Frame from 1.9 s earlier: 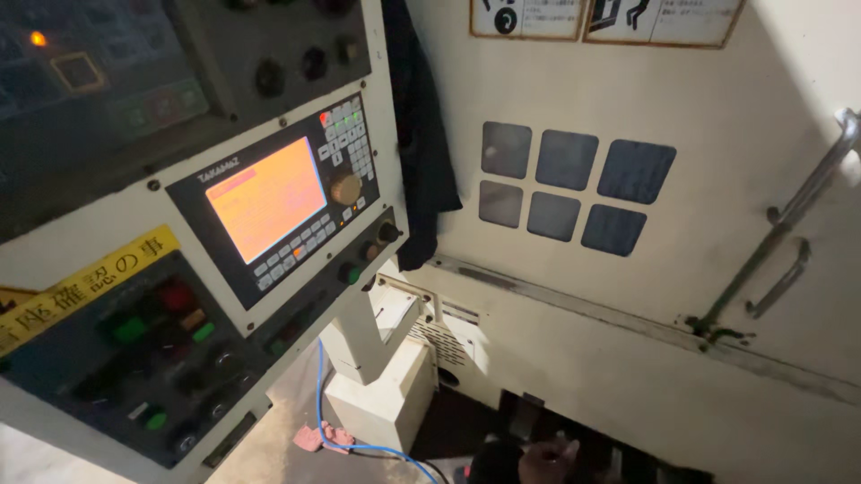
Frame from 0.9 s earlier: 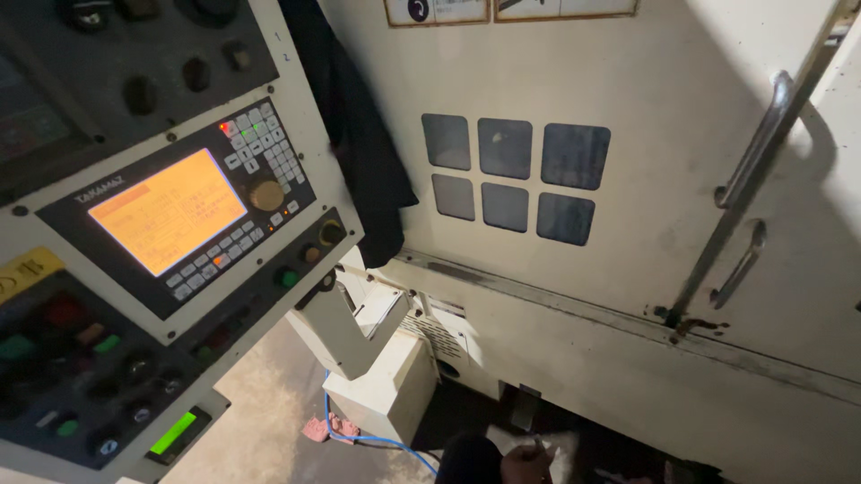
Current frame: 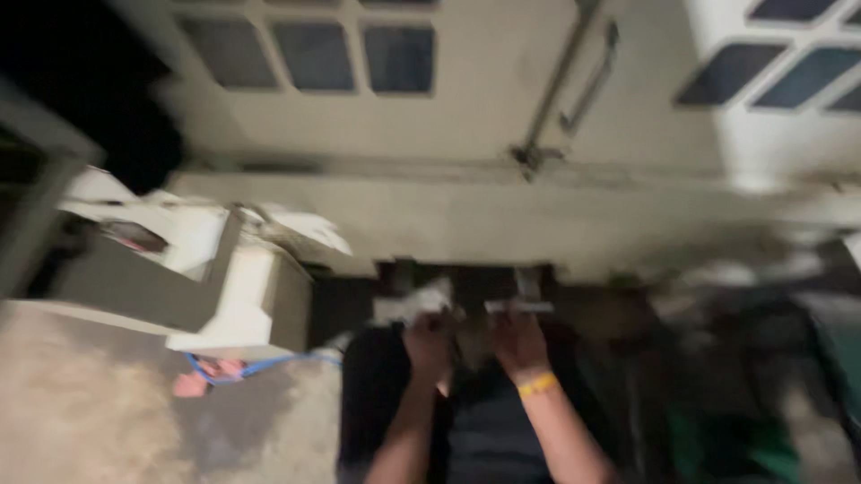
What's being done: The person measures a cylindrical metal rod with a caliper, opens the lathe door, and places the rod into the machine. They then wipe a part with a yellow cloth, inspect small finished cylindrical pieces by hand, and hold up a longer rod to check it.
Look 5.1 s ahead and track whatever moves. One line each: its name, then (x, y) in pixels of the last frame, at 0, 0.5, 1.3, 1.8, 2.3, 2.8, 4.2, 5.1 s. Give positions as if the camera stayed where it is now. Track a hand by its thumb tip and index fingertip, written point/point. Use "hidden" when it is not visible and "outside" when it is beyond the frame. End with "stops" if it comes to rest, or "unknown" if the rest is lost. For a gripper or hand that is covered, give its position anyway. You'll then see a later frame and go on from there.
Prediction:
short steel rod: (441, 317) (483, 306) (652, 478) outside outside (634, 459) (595, 419) (585, 412)
short steel rod: (519, 307) (585, 320) outside outside outside outside outside outside
left hand: (454, 313)/(445, 315) (492, 306)/(480, 297) (639, 457)/(652, 426) outside/(691, 474) outside (622, 450)/(620, 426) (588, 425)/(587, 396) (574, 414)/(574, 388)
right hand: (501, 310)/(500, 301) (549, 316)/(580, 311) outside outside outside (727, 451)/(697, 474) outside outside

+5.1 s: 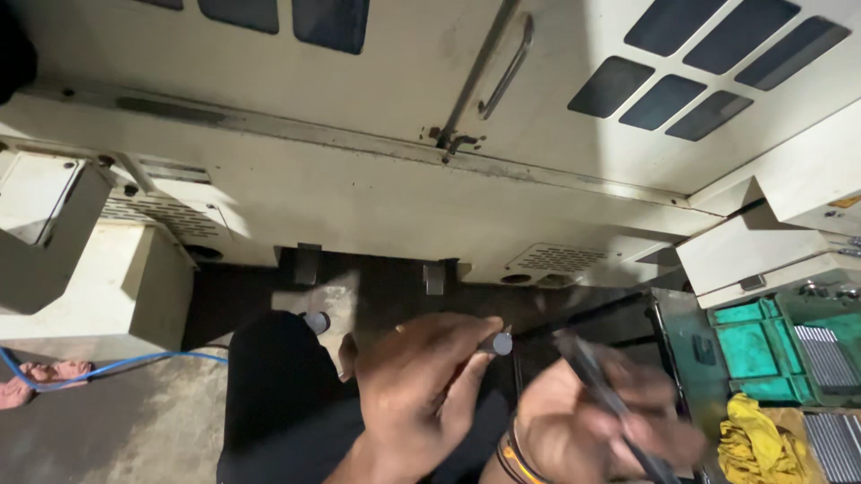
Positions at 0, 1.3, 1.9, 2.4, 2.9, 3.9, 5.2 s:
short steel rod: (496, 344) (483, 348) (475, 374) (473, 407) (496, 415) (491, 402) (479, 390)
short steel rod: (619, 410) (593, 410) (613, 419) (577, 419) (580, 428) (600, 417) (595, 381)
left hand: (487, 349)/(488, 322) (476, 347)/(476, 322) (485, 373)/(488, 333) (478, 386)/(498, 328) (504, 407)/(511, 341) (493, 383)/(509, 325) (472, 391)/(502, 342)
right hand: (593, 405)/(620, 401) (562, 415)/(594, 408) (587, 421)/(621, 418) (557, 431)/(601, 429) (598, 436)/(599, 403) (616, 403)/(585, 360) (587, 390)/(590, 373)

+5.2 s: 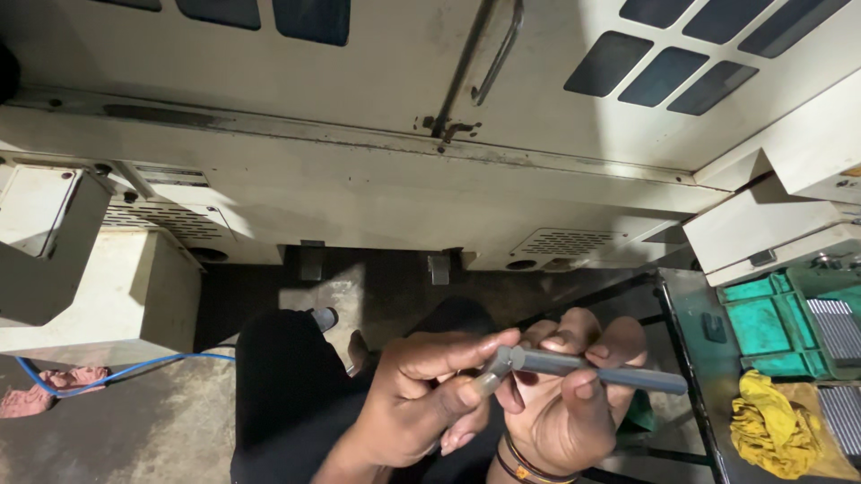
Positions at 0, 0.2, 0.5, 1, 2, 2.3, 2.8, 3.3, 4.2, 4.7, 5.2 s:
short steel rod: (482, 384) (480, 384) (490, 385) (483, 396) (477, 367) (499, 368) (491, 360) (463, 358) (475, 377) (490, 387) (495, 386)
short steel rod: (599, 371) (597, 372) (590, 374) (595, 364) (589, 355) (589, 365) (579, 344) (590, 348) (573, 384) (580, 399) (582, 414)
left hand: (475, 386)/(504, 335) (475, 386)/(503, 332) (489, 385)/(508, 329) (485, 383)/(511, 327) (478, 364)/(494, 309) (501, 373)/(510, 319) (488, 362)/(500, 303) (469, 343)/(473, 285) (483, 403)/(473, 351) (491, 418)/(492, 363) (493, 410)/(492, 360)
right hand: (591, 381)/(594, 363) (580, 385)/(591, 364) (569, 382)/(587, 364) (592, 375)/(595, 357) (564, 356)/(583, 343) (560, 364)/(583, 349) (562, 348)/(574, 334) (572, 349)/(587, 333) (554, 395)/(573, 377) (570, 421)/(582, 394) (569, 429)/(584, 408)

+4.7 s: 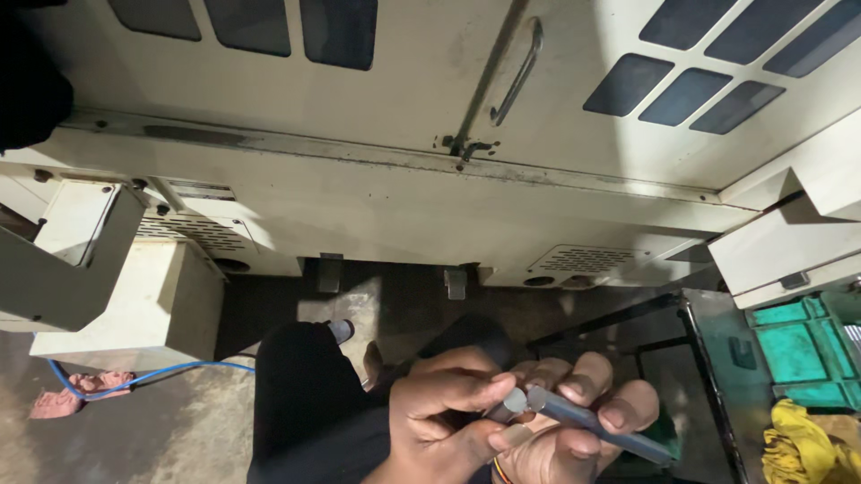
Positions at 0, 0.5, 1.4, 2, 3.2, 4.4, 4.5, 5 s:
short steel rod: (504, 410) (510, 409) (501, 399) (502, 400) (476, 382) (504, 388) stops
short steel rod: (599, 426) (601, 442) (582, 437) (593, 440) (560, 443) (591, 425) (606, 427) (614, 417)
left hand: (505, 442)/(507, 385) (508, 434)/(507, 381) (512, 423)/(511, 364) (508, 423)/(505, 364) (485, 390)/(470, 368) (505, 396)/(500, 370) (506, 398)/(495, 366) (510, 401)/(509, 357)
right hand: (588, 449)/(601, 421) (587, 458)/(603, 436) (573, 442)/(589, 439) (581, 442)/(597, 434) (546, 451)/(591, 448) (557, 426)/(598, 428) (582, 422)/(615, 429) (595, 418)/(611, 408)

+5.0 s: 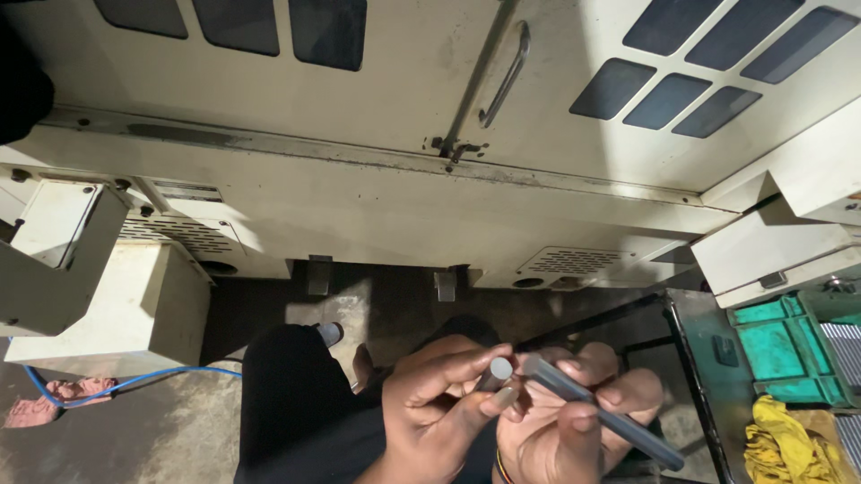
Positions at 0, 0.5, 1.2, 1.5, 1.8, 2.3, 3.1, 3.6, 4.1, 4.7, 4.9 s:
short steel rod: (490, 380) (463, 384) (414, 361) (389, 352) (382, 343) (409, 327) (361, 337) (377, 370) (395, 358) (424, 299) (411, 299)
short steel rod: (601, 411) (580, 364) (568, 364) (516, 371) (499, 369) (533, 375) (548, 368) (560, 375) (471, 369) (421, 275) (407, 272)
left hand: (500, 398)/(498, 354) (459, 366)/(482, 329) (368, 305)/(398, 280) (299, 306)/(364, 273) (272, 318)/(344, 293) (406, 315)/(406, 299) (367, 343)/(367, 318) (400, 375)/(373, 351) (397, 362)/(405, 345) (419, 290)/(441, 276) (415, 290)/(431, 275)
right hand: (583, 412)/(599, 403) (592, 377)/(578, 355) (570, 360)/(553, 343) (477, 383)/(488, 359) (434, 410)/(441, 364) (460, 361)/(478, 343) (581, 384)/(521, 377) (580, 378)/(527, 408) (473, 348)/(451, 347) (441, 312)/(432, 275) (439, 311)/(423, 277)

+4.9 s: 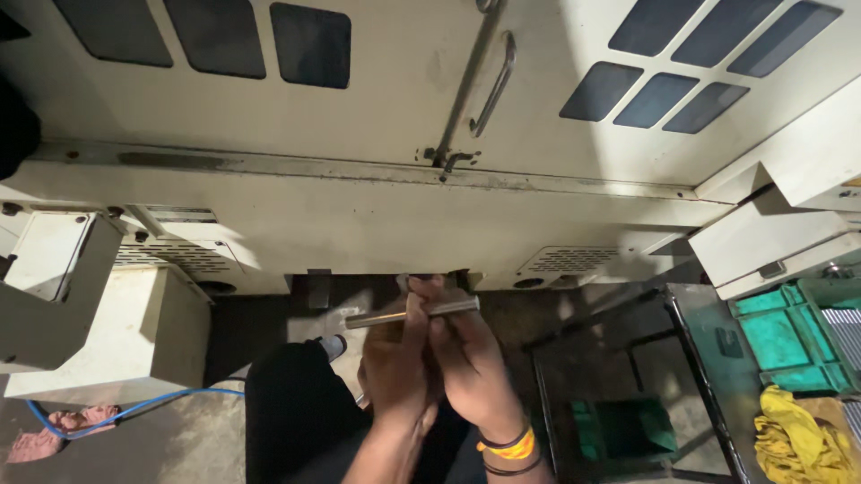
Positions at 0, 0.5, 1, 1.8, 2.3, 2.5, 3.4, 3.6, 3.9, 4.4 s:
short steel rod: (412, 313) (546, 322) (430, 302) (432, 314) (483, 365) (490, 389) (497, 401) (512, 403) (505, 398) (494, 395)
short steel rod: (406, 286) (423, 310) (369, 289) (385, 311) (458, 366) (468, 381) (473, 394) (485, 397) (481, 392) (469, 390)
left hand: (415, 303)/(431, 287) (447, 322)/(428, 274) (398, 312)/(379, 273) (394, 319)/(394, 286) (462, 386)/(465, 330) (472, 410)/(476, 348) (475, 424)/(486, 354) (483, 424)/(498, 356) (484, 421)/(491, 355) (463, 421)/(485, 350)
right hand: (441, 324)/(423, 291) (568, 320)/(539, 305) (406, 323)/(422, 320) (445, 331)/(427, 317) (483, 378)/(481, 350) (488, 398)/(493, 368) (499, 414)/(505, 386) (505, 416)/(510, 388) (499, 409)/(509, 385) (492, 409)/(499, 385)

